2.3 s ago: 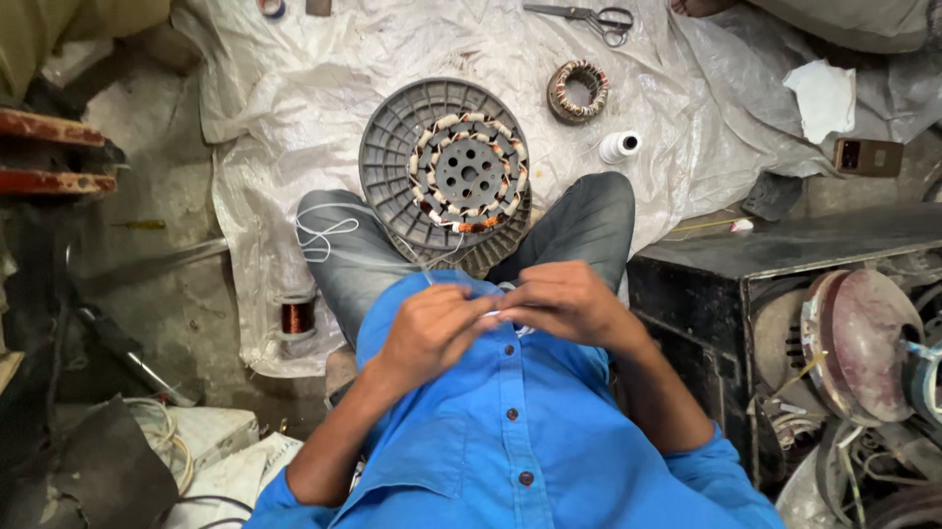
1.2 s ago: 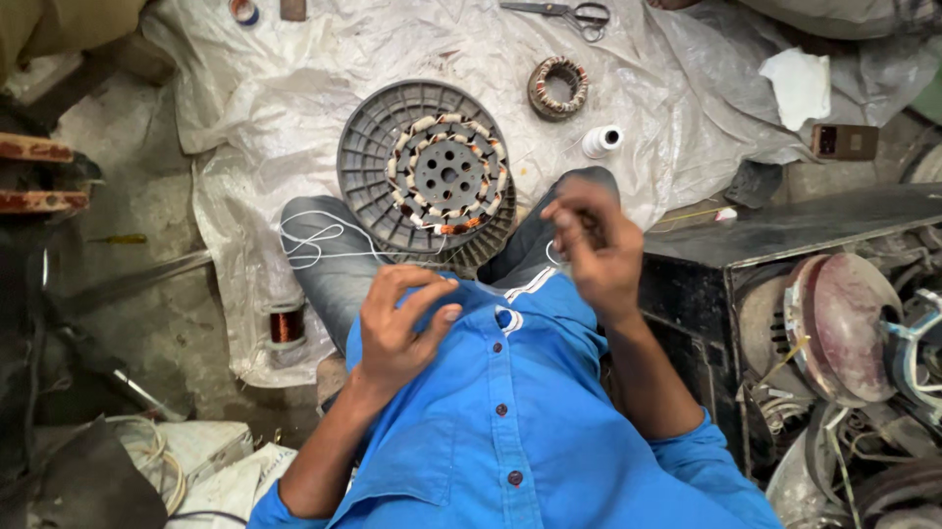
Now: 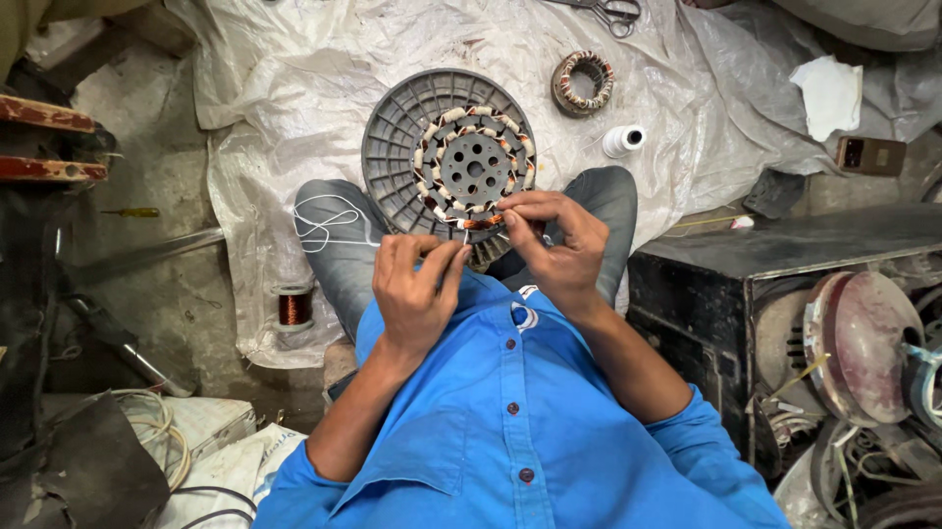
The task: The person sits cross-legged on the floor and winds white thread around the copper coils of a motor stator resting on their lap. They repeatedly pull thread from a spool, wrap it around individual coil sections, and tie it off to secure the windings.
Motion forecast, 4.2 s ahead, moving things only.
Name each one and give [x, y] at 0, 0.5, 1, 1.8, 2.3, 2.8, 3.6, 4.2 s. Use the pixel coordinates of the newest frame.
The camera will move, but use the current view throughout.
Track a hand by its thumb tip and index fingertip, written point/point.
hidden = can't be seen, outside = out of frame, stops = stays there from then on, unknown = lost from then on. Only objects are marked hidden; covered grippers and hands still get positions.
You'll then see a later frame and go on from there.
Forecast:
white thread: [347, 235] [351, 224] [342, 227] [340, 231] [338, 234] [341, 235] [467, 266] [456, 280]
left hand: [466, 249]/[454, 243] [456, 243]/[443, 240] [459, 238]/[455, 228] [471, 237]/[458, 230] [463, 247]/[455, 241] [464, 240]/[464, 233] [472, 280]/[467, 264] [507, 334]/[523, 309]
right hand: [508, 214]/[518, 211] [503, 207]/[510, 206] [486, 184]/[495, 179] [507, 211]/[509, 201] [498, 216]/[501, 204] [491, 210]/[493, 197] [456, 312]/[454, 286] [472, 389]/[433, 385]

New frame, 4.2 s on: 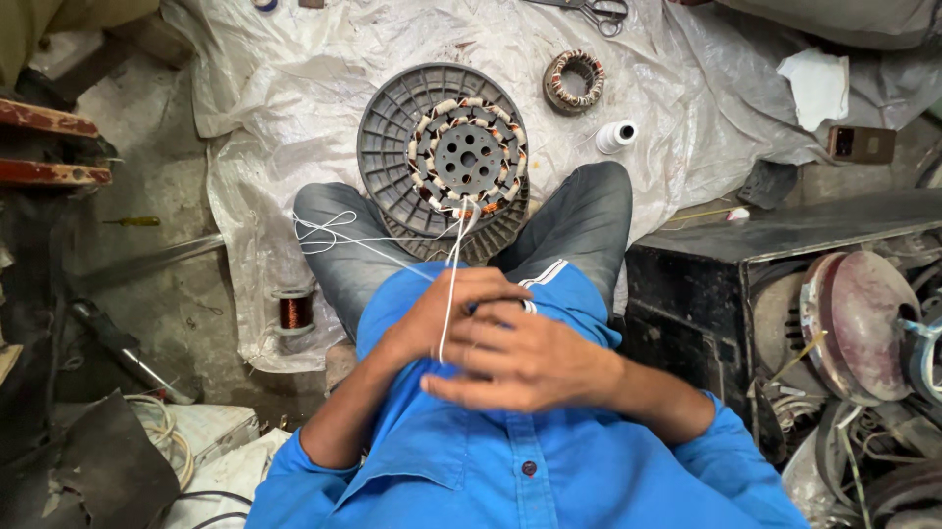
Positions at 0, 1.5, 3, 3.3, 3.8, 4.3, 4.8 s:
white thread: [453, 272] [385, 226] [458, 279] [486, 277] [467, 282] [480, 305] [482, 304]
left hand: [505, 326]/[521, 300] [301, 275]/[385, 282] [495, 362]/[513, 350] [470, 275]/[496, 253] [502, 338]/[521, 327] [482, 325]/[501, 316] [473, 312]/[498, 275]
right hand: [470, 378]/[431, 374] [471, 261]/[468, 245] [496, 277]/[481, 268] [559, 380]/[539, 372] [479, 256]/[468, 244] [532, 339]/[523, 327] [521, 351]/[499, 345]

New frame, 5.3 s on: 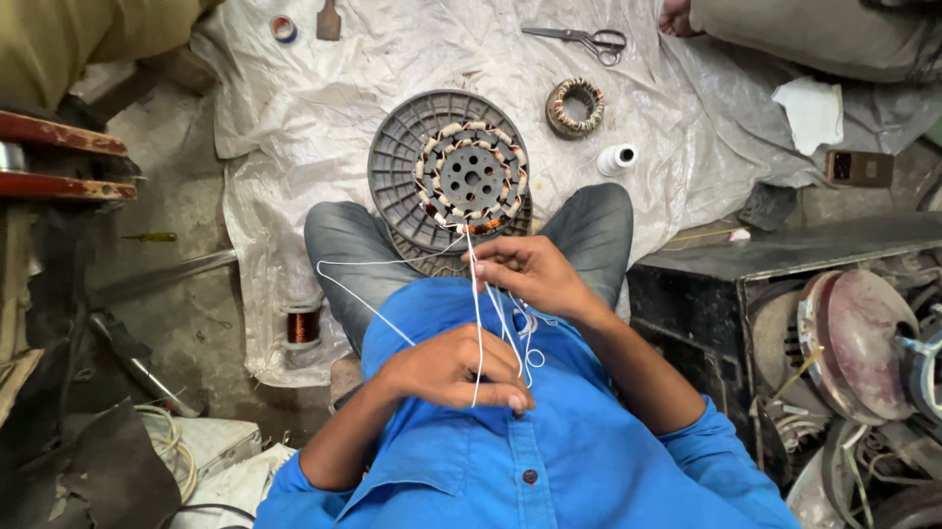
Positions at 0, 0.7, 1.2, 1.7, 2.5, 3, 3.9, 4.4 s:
white thread: [483, 306] [487, 320] [500, 328] [494, 327] [508, 328] [472, 309] [461, 301] [456, 294]
left hand: [516, 396]/[524, 395] [511, 409]/[521, 409] [486, 323]/[504, 315] [474, 330]/[486, 323] [542, 459]/[571, 460] [394, 238]/[410, 228] [462, 237]/[461, 221] [462, 237]/[470, 226]
right hand: [486, 267]/[474, 264] [484, 283]/[472, 272] [558, 410]/[547, 401] [489, 292]/[476, 285] [481, 271]/[470, 272] [474, 334]/[463, 323] [465, 342]/[441, 324] [457, 341]/[431, 323]

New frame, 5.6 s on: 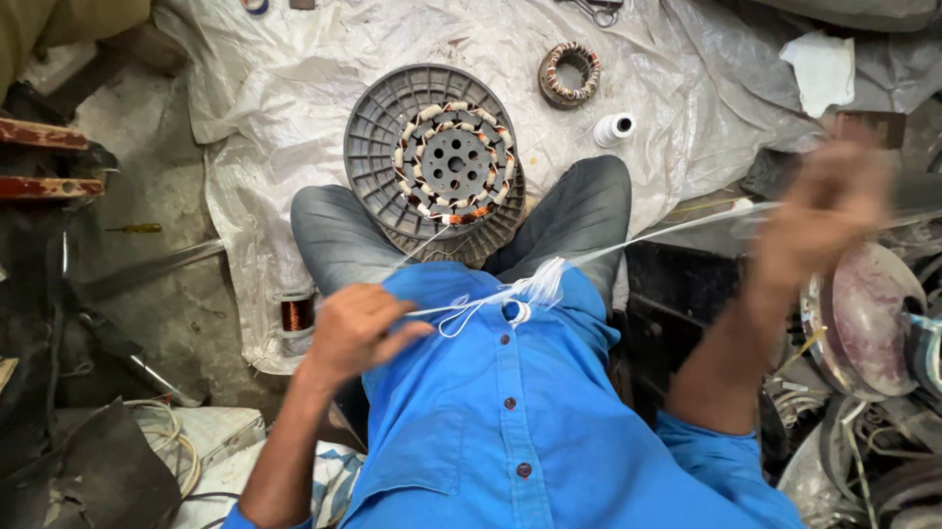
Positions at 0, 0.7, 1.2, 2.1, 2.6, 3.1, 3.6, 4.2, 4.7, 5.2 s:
white thread: [493, 298] [434, 245] [418, 245] [418, 244] [448, 240] [428, 239] [427, 242] [402, 244] stops
thin wire needle: hidden hidden hidden [490, 271] [511, 225] hidden hidden [492, 266] [488, 259] [485, 231]
left hand: [425, 327]/[404, 316] [461, 312]/[460, 289] [493, 302]/[492, 286] [484, 277]/[477, 270] [377, 246]/[378, 232] [448, 268]/[447, 256] [450, 282]/[451, 266] [475, 259]/[479, 249] [469, 254]/[467, 250] [466, 252]/[466, 248]
right hand: [790, 170]/[796, 154] [534, 300]/[511, 244] [487, 303]/[474, 245] [505, 277]/[503, 262] [562, 238]/[560, 231] [534, 273]/[544, 211] [527, 259]/[521, 238] [503, 281]/[500, 261] [506, 277]/[508, 261] [506, 233]/[513, 224]

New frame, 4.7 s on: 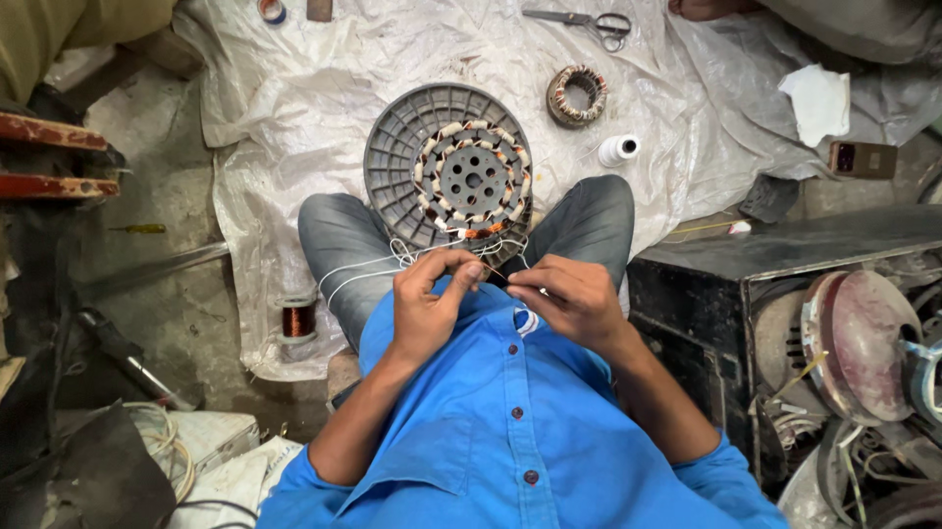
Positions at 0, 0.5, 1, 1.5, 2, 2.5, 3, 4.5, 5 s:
white thread: [412, 254] [410, 253] [406, 251] [407, 250] [406, 249] [399, 258] [445, 252] [466, 260] [501, 277]
thin wire needle: [496, 272] [496, 244] [490, 215] [487, 216] [486, 223] hidden hidden hidden hidden
left hand: [478, 266]/[475, 262] [474, 264]/[474, 259] [462, 262]/[454, 259] [463, 259]/[451, 252] [462, 259]/[452, 252] [468, 255]/[462, 244] [481, 284]/[476, 276] [464, 264]/[493, 260] [534, 326]/[547, 328]
right hand: [514, 290]/[517, 275] [516, 247]/[523, 239] [510, 206]/[516, 203] [502, 207]/[513, 206] [498, 215]/[512, 211] [485, 207]/[490, 198] [481, 326]/[475, 295] [568, 293]/[559, 289] [595, 223]/[582, 206]

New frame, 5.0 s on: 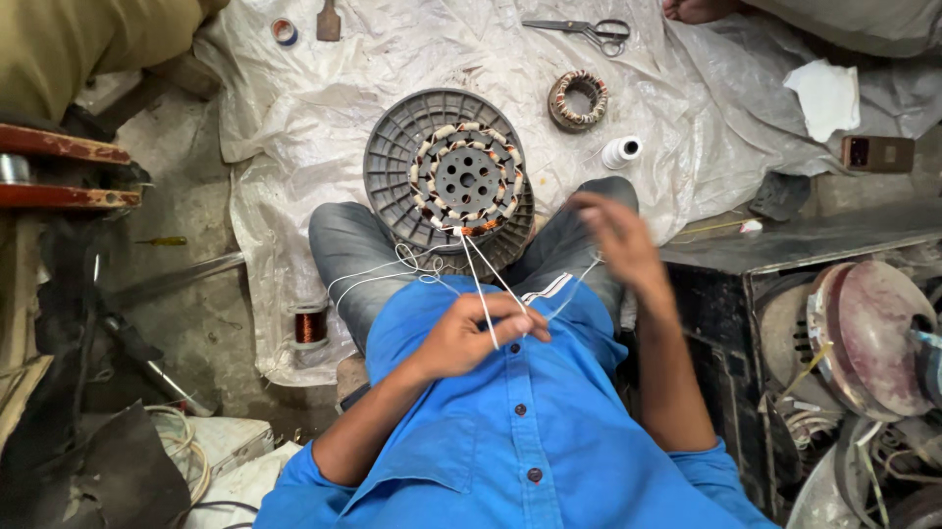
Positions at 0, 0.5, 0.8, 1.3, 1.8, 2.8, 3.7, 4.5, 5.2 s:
white thread: [493, 279] [482, 276] [474, 285] [485, 296] [477, 311] [494, 315] [501, 354] [526, 365] [510, 362]
left hand: [525, 326]/[539, 328] [483, 292]/[508, 283] [497, 313]/[509, 330] [466, 303]/[496, 301] [521, 377]/[528, 373] [478, 306]/[500, 324] [461, 303]/[481, 299] [518, 384]/[543, 371] [443, 344]/[446, 318]
right hand: [586, 222]/[572, 206] [547, 347]/[536, 349] [532, 309]/[529, 306] [557, 368]/[553, 374] [488, 294]/[472, 284] [534, 353]/[532, 353] [524, 378]/[521, 377] [486, 274]/[479, 271] [474, 321]/[452, 302]

